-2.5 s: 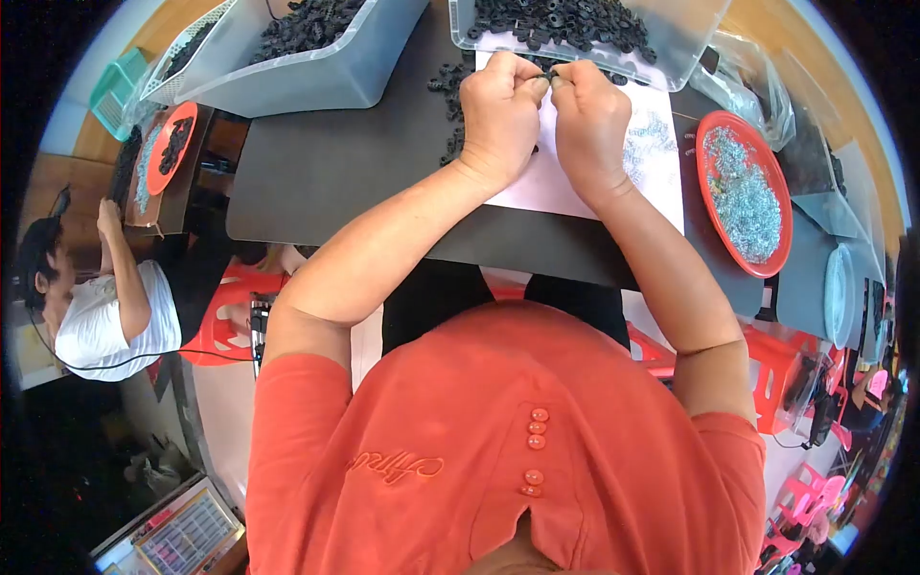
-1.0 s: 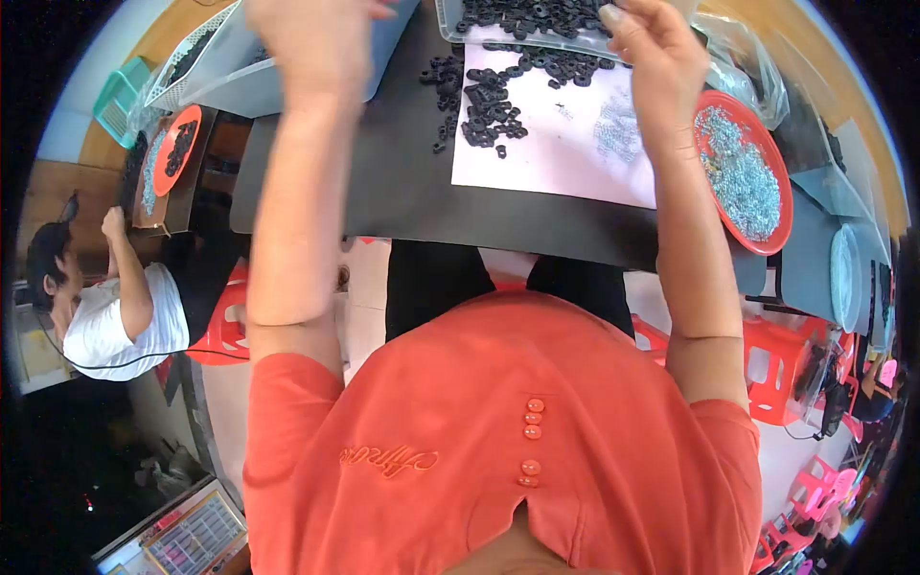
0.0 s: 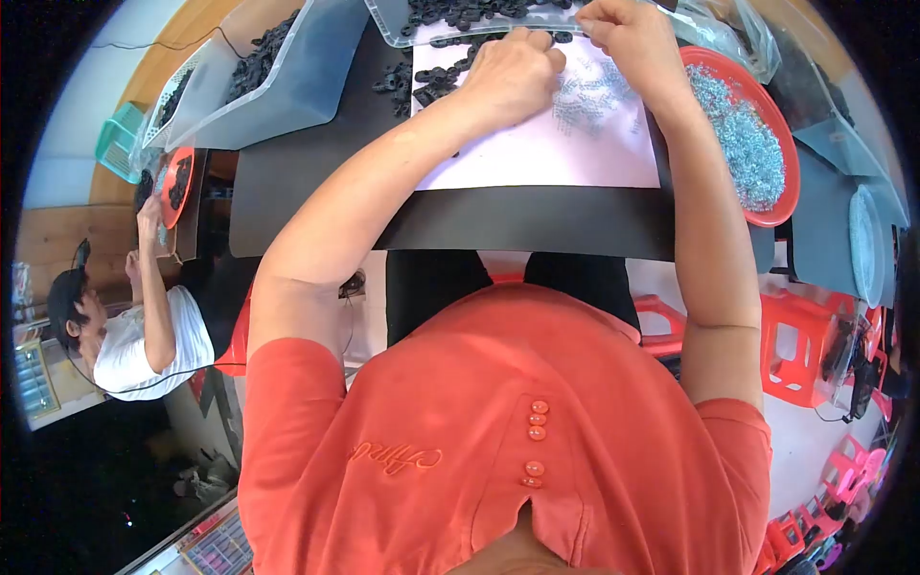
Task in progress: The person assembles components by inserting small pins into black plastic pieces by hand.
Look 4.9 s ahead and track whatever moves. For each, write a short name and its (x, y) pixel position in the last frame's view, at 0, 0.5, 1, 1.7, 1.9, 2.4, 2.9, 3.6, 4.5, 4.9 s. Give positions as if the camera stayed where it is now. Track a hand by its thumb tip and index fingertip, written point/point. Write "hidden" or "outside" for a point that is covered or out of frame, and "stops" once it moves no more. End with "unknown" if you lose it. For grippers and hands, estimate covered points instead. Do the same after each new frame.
small black plastic piece: hidden hidden hidden hidden hidden hidden hidden (543, 64) (547, 78) (541, 38)
left hand: (550, 77)/(553, 66) (558, 78)/(558, 69) (559, 70)/(548, 64) (522, 47)/(525, 59) (521, 51)/(522, 65) (508, 51)/(517, 66) outside (536, 64)/(529, 53) (546, 88)/(537, 75) (528, 39)/(531, 36)
right hand: (588, 25)/(586, 20) (591, 24)/(586, 20) (609, 43)/(609, 52) (540, 48)/(537, 47) (542, 41)/(541, 42) (531, 49)/(529, 52) (550, 30)/(545, 34) (574, 17)/(576, 25) (567, 22)/(564, 28) (557, 18)/(553, 22)

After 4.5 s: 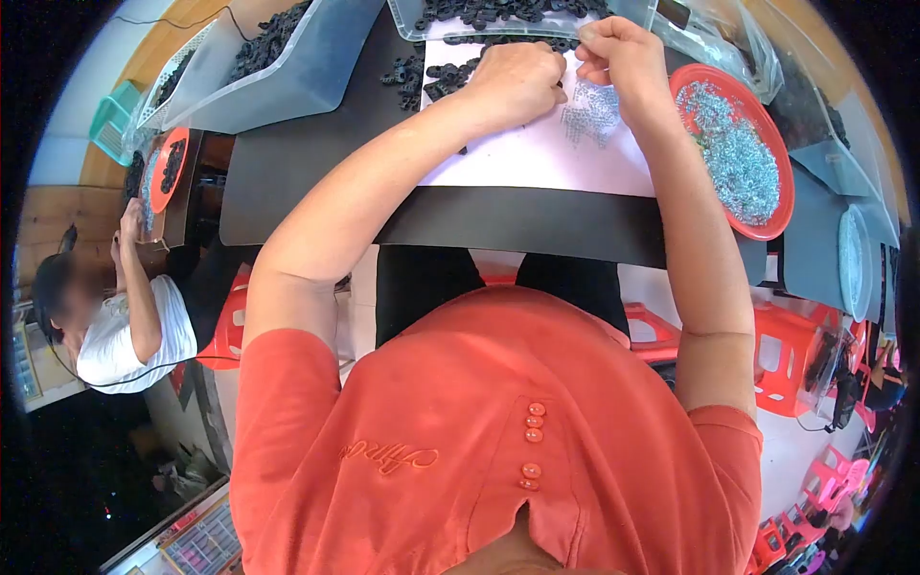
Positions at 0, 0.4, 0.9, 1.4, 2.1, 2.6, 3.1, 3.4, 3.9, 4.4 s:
small black plastic piece: (559, 83) (559, 44) (535, 35) (539, 37) (539, 43) (477, 10) (480, 13) (487, 20) (491, 25) outside
small metal pin: hidden (570, 36) (544, 29) (544, 30) hidden hidden hidden hidden hidden hidden
left hand: (558, 93)/(549, 79) (547, 43)/(549, 41) (517, 25)/(529, 30) (520, 30)/(527, 36) (538, 47)/(539, 45) (475, 11)/(474, 14) (480, 17)/(478, 19) (488, 24)/(484, 27) (490, 30)/(489, 32) (460, 3)/(460, 2)
right hand: (585, 30)/(580, 36) (578, 26)/(572, 29) (555, 29)/(553, 28) (555, 31)/(556, 27) (558, 35)/(551, 27) (522, 88)/(525, 83) (530, 67)/(515, 63) (532, 68)/(524, 64) (519, 73)/(522, 69) (444, 57)/(443, 60)

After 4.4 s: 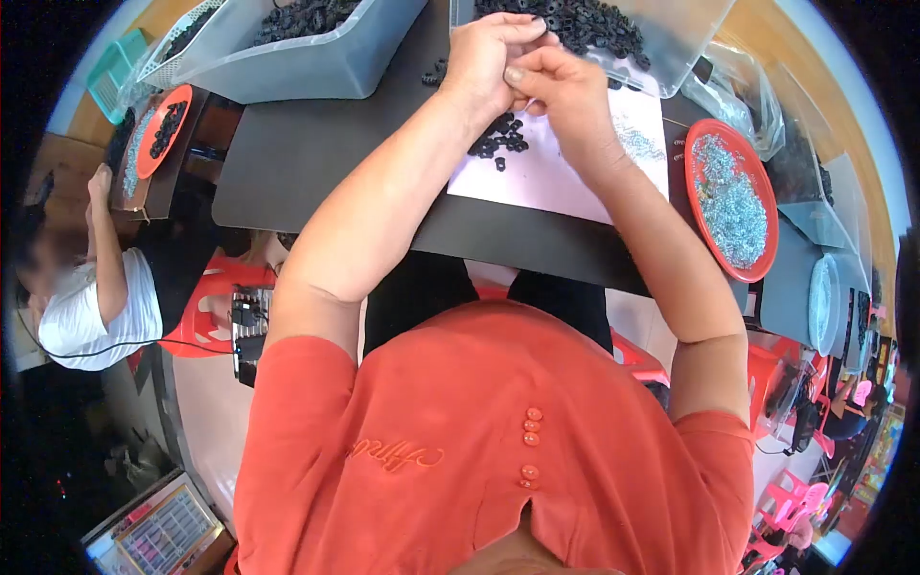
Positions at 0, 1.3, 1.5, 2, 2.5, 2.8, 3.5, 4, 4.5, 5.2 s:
small black plastic piece: (543, 22) (587, 66) (583, 68) (585, 74) (581, 77) (574, 77) (590, 64) (580, 61) hidden hidden
left hand: (534, 24)/(532, 22) (582, 69)/(578, 69) (579, 71)/(574, 71) (581, 78)/(576, 79) (573, 79)/(570, 82) (565, 83)/(562, 81) (583, 68)/(581, 73) (583, 65)/(577, 74) outside (572, 104)/(568, 94)
right hand: (509, 73)/(506, 75) (599, 62)/(594, 73) (591, 65)/(589, 75) (595, 74)/(583, 71) (591, 79)/(589, 79) (579, 85)/(586, 84) (574, 79)/(592, 58) (567, 78)/(581, 59) (662, 52)/(666, 39) (635, 79)/(634, 74)

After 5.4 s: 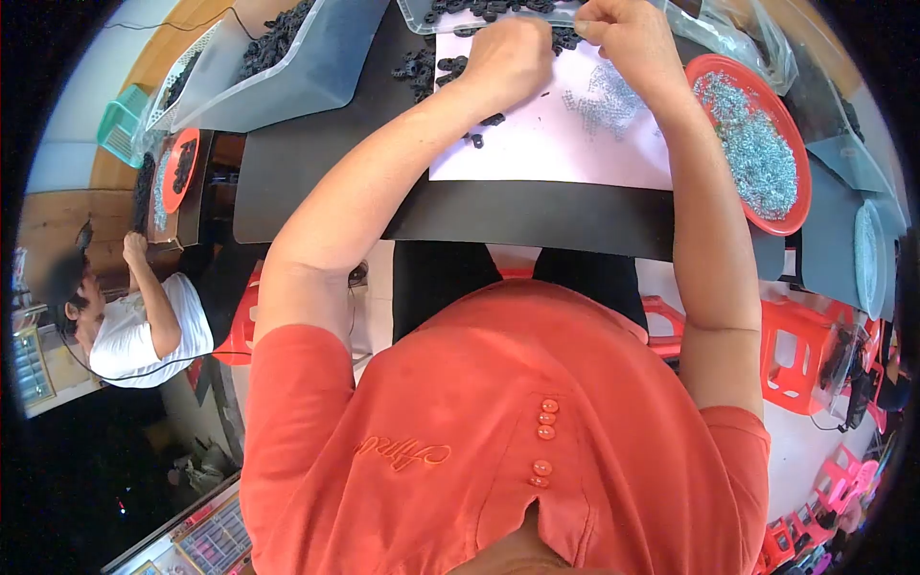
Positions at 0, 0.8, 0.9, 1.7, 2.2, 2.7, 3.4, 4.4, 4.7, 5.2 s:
left hand: (549, 57)/(537, 48) (532, 39)/(525, 33) (543, 54)/(536, 39) (520, 57)/(532, 53) (514, 58)/(520, 51) (510, 57)/(508, 50) (509, 60)/(509, 45) (524, 72)/(532, 64) (552, 94)/(550, 85) (544, 80)/(537, 72)
right hand: (585, 26)/(587, 20) (580, 11)/(582, 17) (583, 14)/(586, 21) (577, 95)/(569, 78) (579, 78)/(577, 69) (560, 76)/(557, 66) (569, 75)/(564, 64) (573, 73)/(573, 65) (576, 38)/(579, 35) (573, 47)/(573, 44)

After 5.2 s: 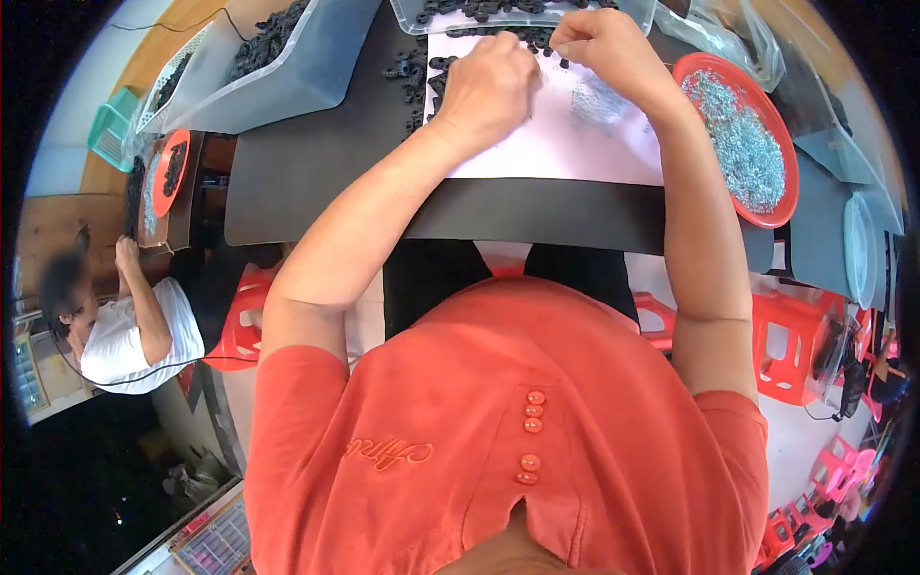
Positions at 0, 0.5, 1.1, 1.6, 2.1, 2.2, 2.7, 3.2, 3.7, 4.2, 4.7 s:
small black plastic piece: hidden (528, 47) (518, 48) (509, 46) (500, 41) (501, 43) (469, 20) (469, 20) (510, 32) (513, 40) (507, 42)
left hand: (535, 79)/(528, 71) (517, 54)/(518, 45) (517, 54)/(515, 44) (509, 46)/(512, 44) (495, 43)/(501, 34) (495, 43)/(501, 37) (460, 19)/(465, 11) (459, 17)/(473, 10) (500, 36)/(504, 33) (505, 41)/(510, 41) (503, 42)/(505, 43)
right hand: (564, 46)/(563, 44) (537, 35)/(537, 35) (531, 35)/(533, 35) (520, 37)/(516, 32) (566, 61)/(560, 50) (568, 57)/(563, 45) (464, 83)/(458, 76) (465, 52)/(473, 46) (527, 24)/(512, 18) (525, 32)/(513, 29) (518, 35)/(510, 32)

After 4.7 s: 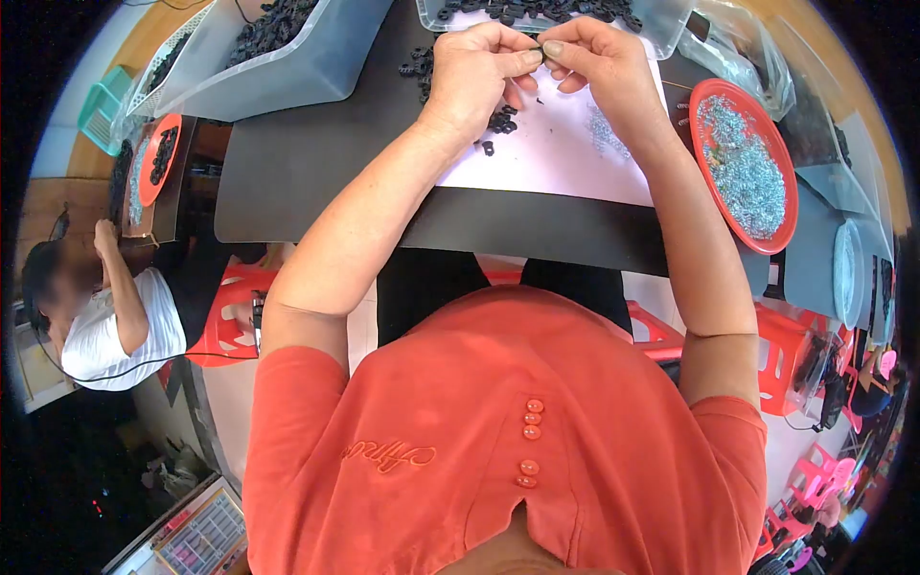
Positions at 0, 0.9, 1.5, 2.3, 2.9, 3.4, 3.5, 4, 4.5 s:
right hand: (554, 47)/(543, 42) (564, 57)/(542, 52) (549, 58)/(545, 52) (557, 58)/(539, 53) (553, 59)/(549, 49) (544, 57)/(542, 48) (548, 55)/(541, 45) (531, 62)/(547, 33) (527, 75)/(540, 55)

